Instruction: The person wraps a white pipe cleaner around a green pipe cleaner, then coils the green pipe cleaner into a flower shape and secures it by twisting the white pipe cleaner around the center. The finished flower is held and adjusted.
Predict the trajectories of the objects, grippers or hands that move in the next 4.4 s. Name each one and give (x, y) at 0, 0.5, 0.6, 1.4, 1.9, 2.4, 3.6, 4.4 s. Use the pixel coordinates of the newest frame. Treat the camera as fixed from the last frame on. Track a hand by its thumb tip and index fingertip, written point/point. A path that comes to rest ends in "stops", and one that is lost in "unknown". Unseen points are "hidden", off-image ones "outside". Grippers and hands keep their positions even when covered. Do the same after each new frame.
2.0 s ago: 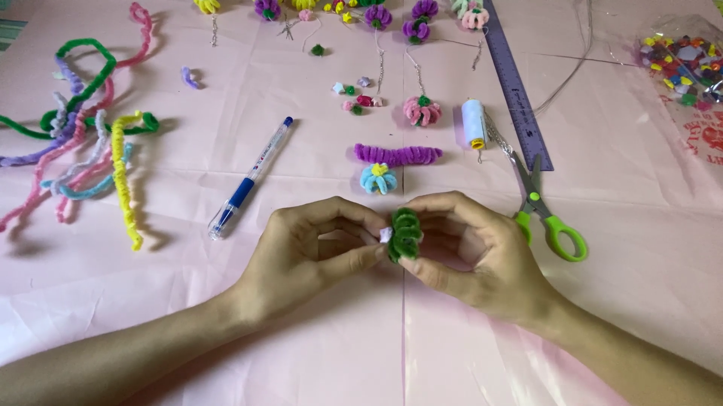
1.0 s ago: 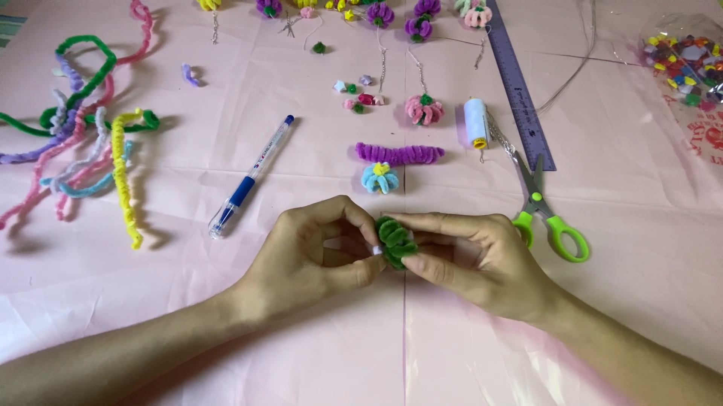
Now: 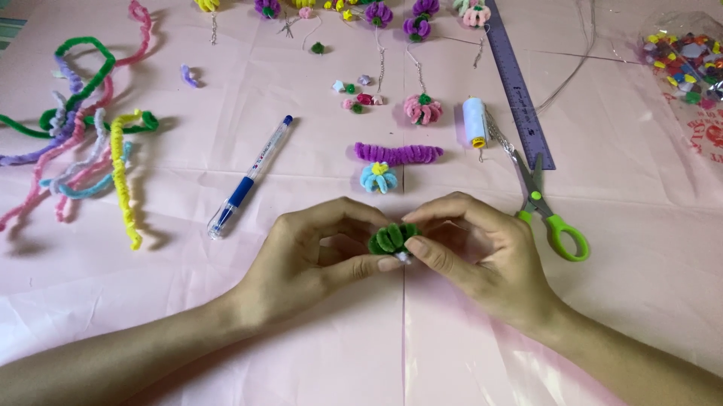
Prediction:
left hand: (391, 266)/(394, 231) (384, 252)/(386, 229) (383, 255)/(387, 229) (382, 249)/(390, 225) (383, 259)/(389, 235) (382, 252)/(395, 222) (379, 241)/(384, 217) (378, 245)/(378, 220)
right hand: (412, 246)/(409, 223) (407, 252)/(410, 220) (406, 253)/(404, 223) (404, 252)/(404, 223) (401, 250)/(400, 233) (407, 246)/(399, 225) (413, 229)/(404, 221) (410, 234)/(398, 215)

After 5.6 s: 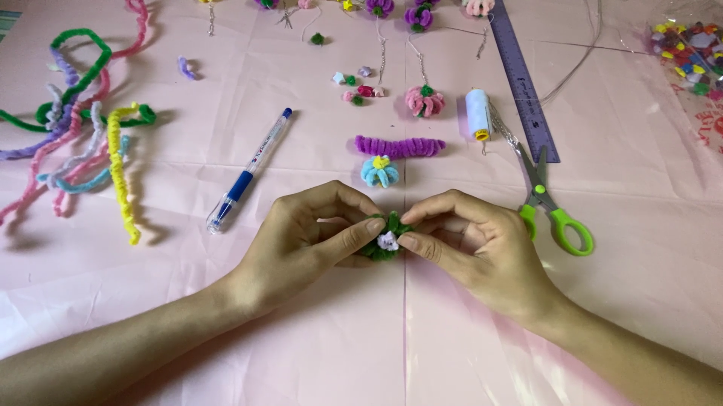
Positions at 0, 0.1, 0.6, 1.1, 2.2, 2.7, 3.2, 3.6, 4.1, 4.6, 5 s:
green pipe cleaner flower with white center: (385, 236) (385, 236) (389, 238) (388, 233) (387, 239) (385, 247) (387, 255) (385, 244) (386, 245) (381, 242) (383, 229)
left hand: (375, 226)/(377, 223) (375, 226)/(377, 222) (373, 233)/(396, 199) (374, 230)/(384, 214) (376, 242)/(398, 210) (380, 253)/(386, 225) (382, 260)/(377, 233) (381, 257)/(389, 227) (381, 255)/(387, 225) (381, 255)/(389, 225) (379, 247)/(367, 209)
right hand: (406, 244)/(406, 222) (406, 242)/(405, 223) (410, 244)/(412, 215) (406, 247)/(407, 212) (400, 269)/(405, 222) (405, 270)/(399, 227) (403, 279)/(402, 238) (406, 265)/(401, 226) (408, 265)/(403, 229) (408, 257)/(401, 228) (406, 252)/(412, 217)

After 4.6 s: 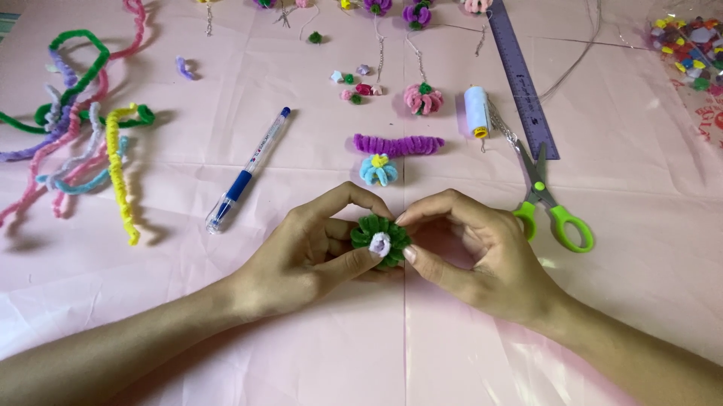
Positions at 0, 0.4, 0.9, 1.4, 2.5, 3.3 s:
green pipe cleaner flower with white center: (380, 241) (382, 228) (390, 230) (391, 233) (391, 227) (386, 224)
left hand: (380, 254)/(387, 224) (378, 246)/(366, 207) (387, 253)/(386, 225) (382, 247)/(380, 216) (383, 247)/(381, 212) (365, 221)/(370, 198)
right hand: (407, 256)/(400, 226) (405, 251)/(411, 216) (413, 238)/(416, 209) (407, 242)/(393, 209) (409, 243)/(405, 207) (411, 235)/(409, 207)

